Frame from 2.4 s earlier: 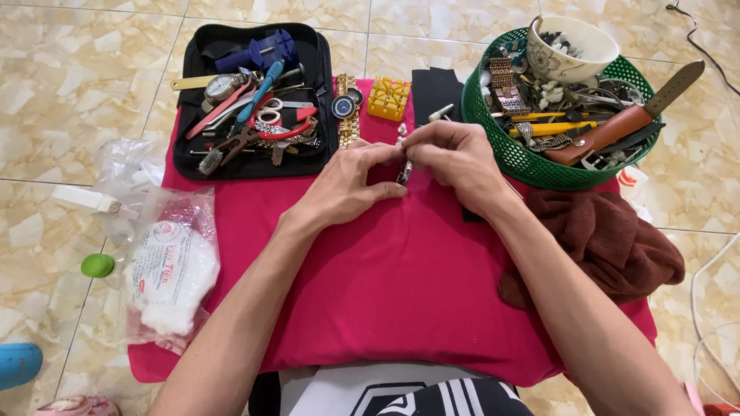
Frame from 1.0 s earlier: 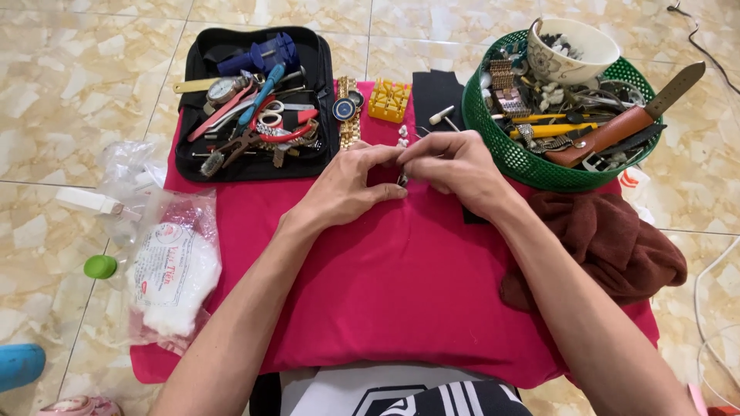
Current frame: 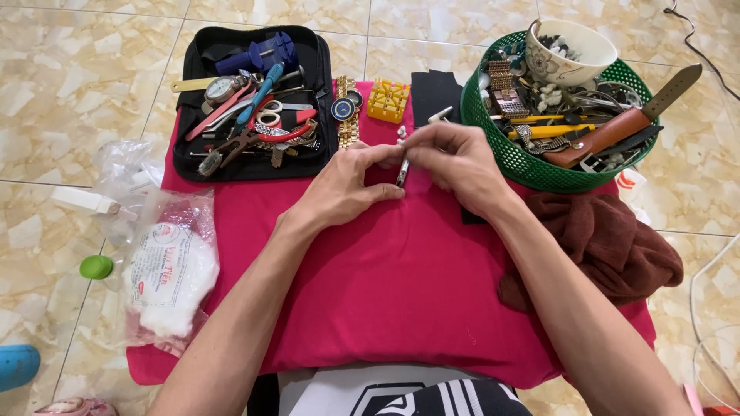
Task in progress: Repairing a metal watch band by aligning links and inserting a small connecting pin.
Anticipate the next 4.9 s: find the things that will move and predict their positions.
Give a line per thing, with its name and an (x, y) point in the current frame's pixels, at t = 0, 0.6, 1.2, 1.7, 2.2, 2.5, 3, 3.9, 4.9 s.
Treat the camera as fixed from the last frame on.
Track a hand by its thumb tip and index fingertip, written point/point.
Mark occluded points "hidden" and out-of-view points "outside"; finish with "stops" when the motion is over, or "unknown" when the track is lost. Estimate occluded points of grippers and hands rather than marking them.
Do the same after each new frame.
right hand: (411, 155)/(405, 144) (405, 169)/(399, 158) (411, 151)/(406, 141) (411, 154)/(406, 142) (412, 152)/(407, 140) (412, 166)/(403, 154) (407, 172)/(401, 159) (412, 156)/(406, 145) (410, 153)/(406, 143)

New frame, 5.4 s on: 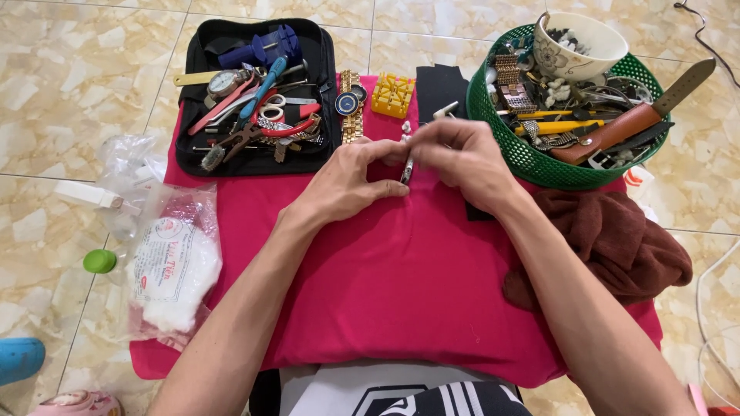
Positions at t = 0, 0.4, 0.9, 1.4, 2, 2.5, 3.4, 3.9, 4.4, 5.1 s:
left hand: (406, 194)/(413, 155) (408, 194)/(412, 156) (408, 191)/(412, 152) (408, 194)/(412, 153) (411, 191)/(411, 145) (408, 187)/(411, 141) (411, 175)/(419, 137) (415, 179)/(416, 140) stops
right hand: (413, 151)/(408, 141) (415, 146)/(412, 135) (414, 149)/(411, 137) (414, 151)/(410, 140) (409, 164)/(401, 155) (427, 146)/(416, 133) (419, 156)/(421, 135) (543, 379)/(529, 367) unknown

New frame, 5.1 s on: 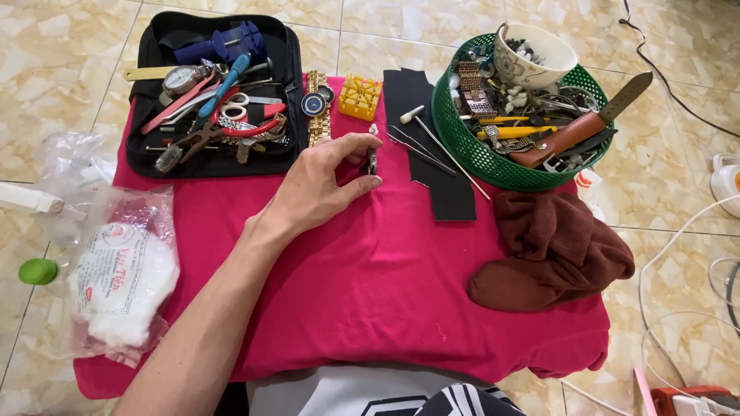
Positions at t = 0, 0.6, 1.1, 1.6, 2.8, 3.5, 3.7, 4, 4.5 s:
left hand: (379, 185)/(381, 146) (380, 182)/(381, 147) (379, 186)/(378, 139) (374, 186)/(374, 142) (373, 180)/(373, 126) (364, 180)/(371, 134) (365, 182)/(371, 137) (368, 180)/(372, 140) (375, 184)/(376, 142)
right hand: (519, 411)/(509, 409) (457, 389)/(447, 392) (405, 170)/(398, 163) (402, 181)/(395, 173) (370, 158)/(364, 149) (392, 146)/(380, 137) (387, 148)/(372, 134) (380, 149)/(367, 139) (375, 153)/(363, 143)

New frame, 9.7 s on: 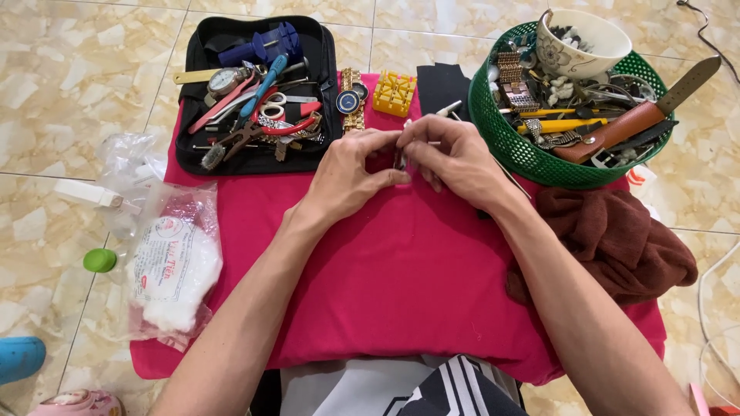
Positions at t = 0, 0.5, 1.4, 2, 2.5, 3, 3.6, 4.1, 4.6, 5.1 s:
left hand: (413, 178)/(407, 134) (409, 185)/(408, 140) (409, 187)/(407, 142) (411, 188)/(408, 142) (412, 191)/(407, 146) stops
right hand: (411, 147)/(403, 142) (410, 151)/(403, 142) (413, 144)/(407, 134) (408, 150)/(401, 138) (406, 156)/(399, 147) (407, 155)/(413, 141) (408, 150)/(431, 146) (414, 147)/(409, 137) (412, 151)/(402, 143) (407, 154)/(398, 146)

